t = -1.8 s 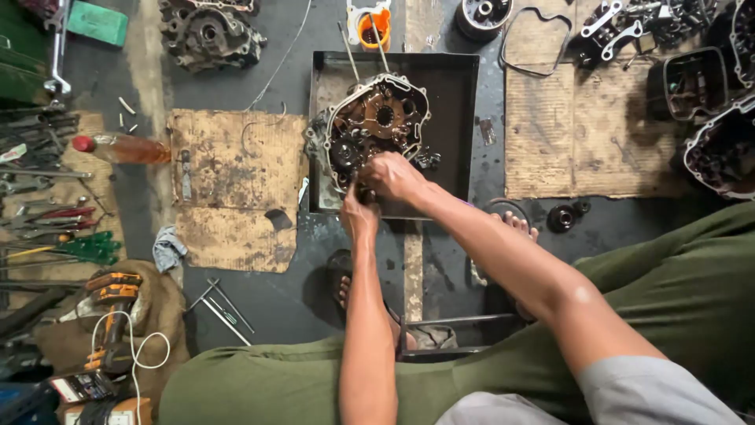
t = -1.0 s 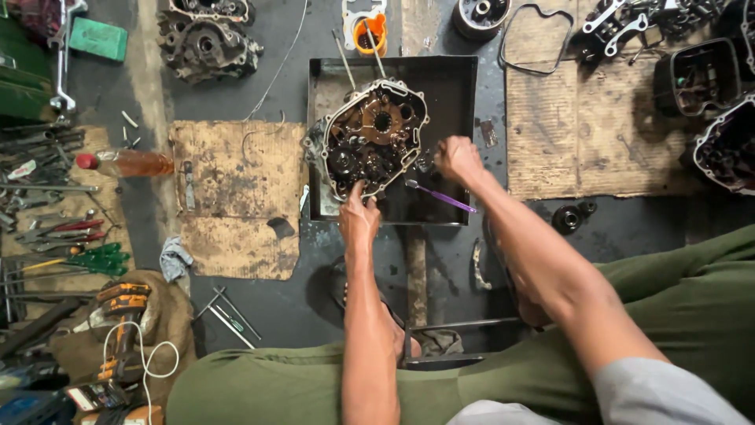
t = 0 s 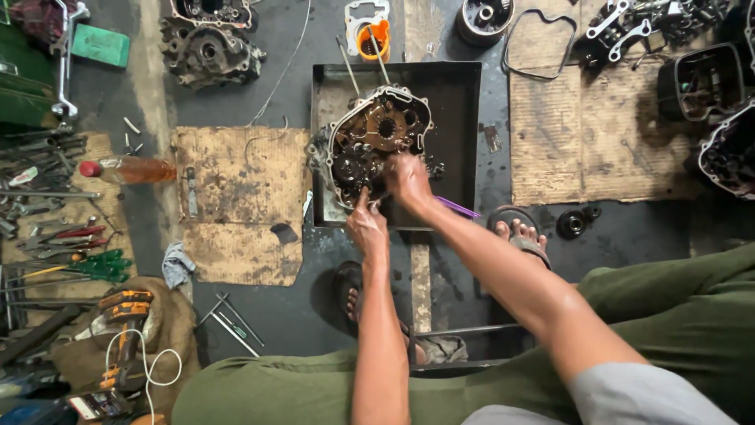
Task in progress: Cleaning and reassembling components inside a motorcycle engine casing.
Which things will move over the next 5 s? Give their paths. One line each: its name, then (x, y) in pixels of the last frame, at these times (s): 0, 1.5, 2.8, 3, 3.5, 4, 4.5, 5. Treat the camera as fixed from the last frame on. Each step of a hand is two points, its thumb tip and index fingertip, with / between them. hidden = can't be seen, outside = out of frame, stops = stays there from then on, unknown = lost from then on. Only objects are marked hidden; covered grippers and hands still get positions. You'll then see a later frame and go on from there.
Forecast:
engine crankcase half with two long studs: (377, 144) (377, 147) (363, 133) stops
wooden-handled cleaning brush: (390, 174) (394, 163) (356, 108) (352, 114) (360, 109) (360, 112) (360, 110) (354, 117)
left hand: (372, 206)/(365, 187) (373, 206)/(367, 190) (352, 155)/(302, 111) (344, 160)/(304, 115) stops
right hand: (388, 174)/(385, 170) (387, 171)/(389, 168) (339, 117)/(343, 110) (334, 123)/(338, 115) (347, 112)/(358, 112) (348, 117)/(355, 114) (341, 120)/(352, 114) (339, 120)/(353, 119)

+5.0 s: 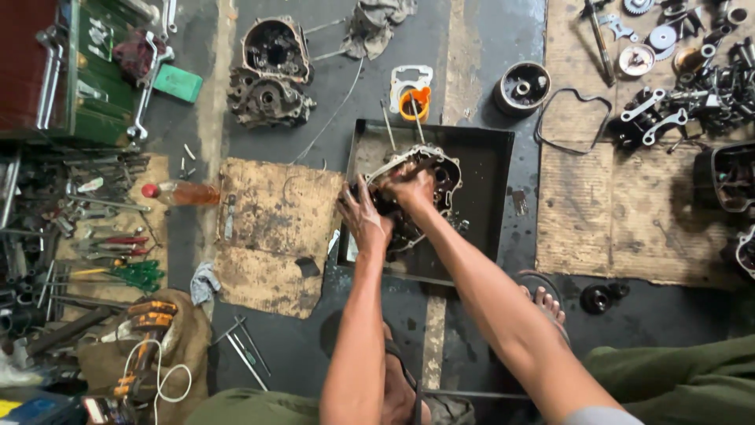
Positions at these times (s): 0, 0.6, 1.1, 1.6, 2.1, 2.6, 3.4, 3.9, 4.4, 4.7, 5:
wooden-handled cleaning brush: (399, 178) (495, 181) (480, 167) (399, 191) (390, 181) (404, 171) (419, 164) (394, 171) (399, 168) (396, 165) (374, 194)
left hand: (386, 216)/(356, 172) (400, 210)/(363, 176) (395, 201)/(357, 174) (380, 196)/(359, 173) (387, 196)/(359, 172) (391, 197)/(357, 175) (392, 200)/(358, 175) (389, 200)/(359, 178) (389, 201)/(355, 178) (388, 201)/(354, 178) (380, 197)/(355, 178)
right hand: (385, 180)/(398, 180) (493, 180)/(503, 177) (455, 173)/(455, 167) (376, 184)/(382, 181) (382, 174)/(387, 179) (387, 173)/(398, 169) (386, 170)/(394, 160) (381, 171)/(383, 167) (394, 162)/(392, 166) (388, 167)/(382, 166) (368, 193)/(369, 190)

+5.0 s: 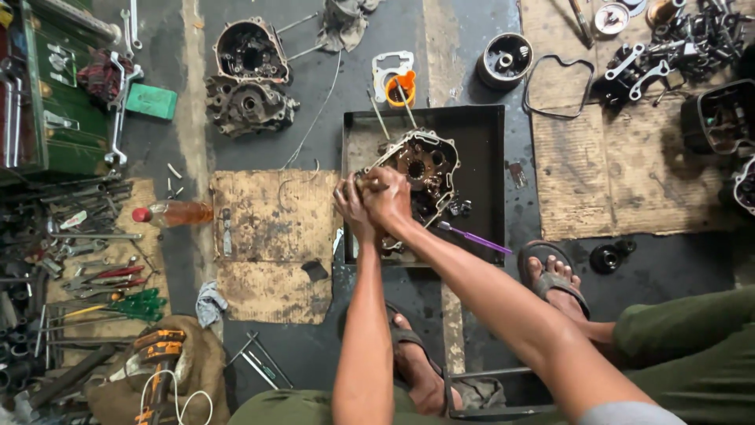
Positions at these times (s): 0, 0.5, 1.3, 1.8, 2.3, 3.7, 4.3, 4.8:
engine crankcase half with two long studs: (408, 188) (407, 189) (403, 188) (405, 187) (404, 190) (394, 179) (399, 184) (398, 184)
wooden-handled cleaning brush: (374, 185) (377, 183) (402, 170) (375, 205) (394, 195) (422, 156) (438, 152) (438, 135)
left hand: (378, 189)/(351, 173) (381, 192)/(352, 173) (383, 193)/(350, 172) (376, 191)/(349, 175) (378, 193)/(347, 173) (393, 209)/(373, 170) (398, 213)/(375, 173) (402, 208)/(376, 174)
right hand: (367, 185)/(368, 182) (370, 180)/(365, 174) (387, 154)/(382, 152) (369, 186)/(362, 183) (382, 193)/(372, 185) (423, 152)/(419, 140) (431, 148)/(431, 150) (420, 137)/(422, 128)

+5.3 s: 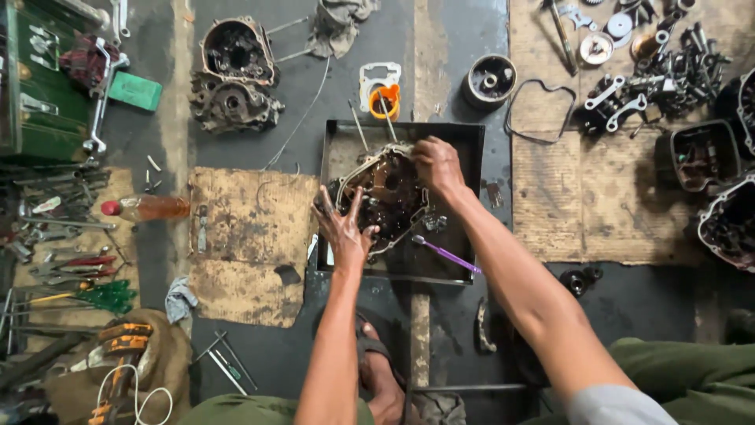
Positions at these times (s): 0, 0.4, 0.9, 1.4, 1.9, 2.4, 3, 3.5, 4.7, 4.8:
wooden-handled cleaning brush: (419, 159) (437, 146) (449, 190) (440, 212) (429, 146) (404, 159) (403, 153) (399, 146) (433, 176) (423, 176)
left hand: (385, 223)/(360, 189) (378, 231)/(360, 189) (380, 231)/(360, 188) (380, 231)/(358, 190) (380, 228)/(357, 191) (374, 233)/(356, 190) (375, 231)/(361, 195) (378, 226)/(362, 197) (373, 235)/(363, 199) (371, 236)/(362, 200)
right hand: (414, 154)/(409, 149) (431, 158)/(431, 151) (456, 194)/(458, 194) (450, 216)/(453, 199) (406, 162)/(406, 152) (405, 157)/(400, 153) (410, 152)/(402, 150) (399, 147)/(397, 143) (422, 175)/(429, 173) (423, 178)/(426, 177)

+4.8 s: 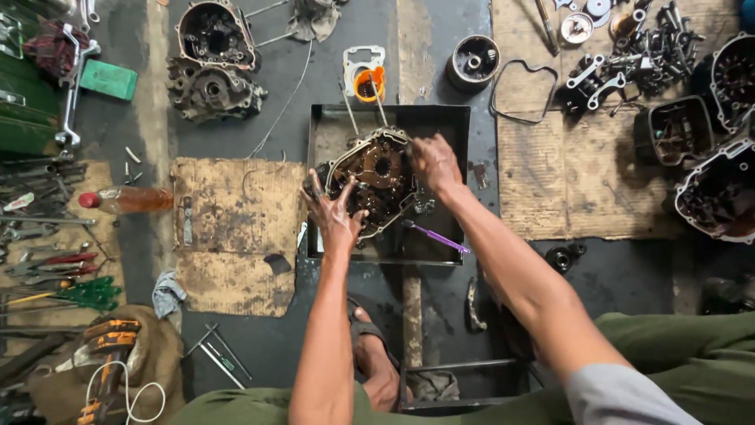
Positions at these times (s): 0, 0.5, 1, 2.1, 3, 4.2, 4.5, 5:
engine crankcase half with two long studs: (370, 182) (370, 186) (373, 185) (375, 184) (375, 186) (362, 214) (392, 209) (396, 213)
wooden-handled cleaning brush: (414, 153) (415, 166) (409, 207) (381, 259) (463, 186) (438, 230) stops
left hand: (364, 216)/(353, 180) (365, 216)/(351, 181) (356, 226)/(345, 181) (350, 237)/(342, 225) (347, 212)/(308, 192) (362, 227)/(307, 232) (414, 234)/(359, 227) (437, 241)/(374, 245)
right hand: (414, 155)/(417, 154) (412, 156)/(418, 160) (390, 190)/(394, 182) (383, 238)/(376, 230) (443, 198)/(452, 192) (396, 209)/(396, 192) (390, 194)/(409, 201) (374, 233)/(415, 193)

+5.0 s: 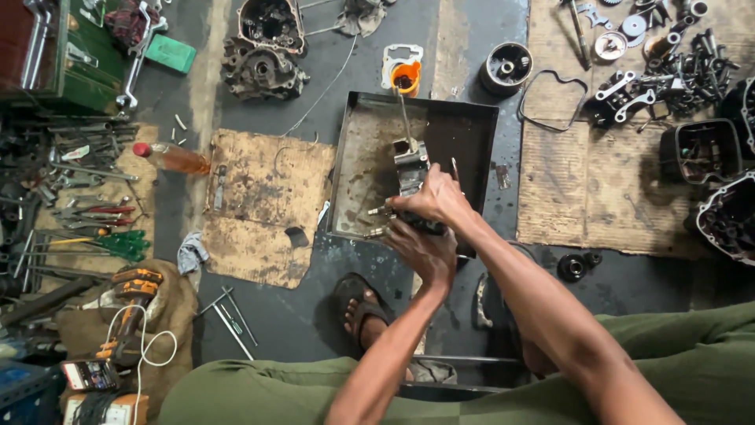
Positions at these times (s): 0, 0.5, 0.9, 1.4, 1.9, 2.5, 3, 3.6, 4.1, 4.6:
engine crankcase half with two long studs: (415, 189) (434, 195) (448, 193) (444, 186) (413, 186) (404, 180) (415, 184) (409, 182) stops
wooden-handled cleaning brush: (455, 172) (455, 172) (455, 172) (455, 172) (455, 172) (455, 172) (446, 187) (432, 174) stops
left hand: (451, 222)/(391, 218) (449, 218)/(423, 198) (428, 176)/(441, 124) (447, 155)/(457, 141) (384, 173)/(382, 163) (412, 189)/(379, 133) (418, 184)/(391, 142) (418, 157)/(379, 136) (417, 155)/(379, 136) (416, 156)/(384, 140)
right hand: (393, 202)/(436, 173) (435, 167)/(456, 156) (452, 152)/(461, 151) (464, 191)/(465, 149) (428, 178)/(392, 150) (416, 169)/(390, 141) (445, 189)/(458, 191) (433, 178)/(434, 196) (431, 183)/(437, 179) (426, 180)/(430, 185)

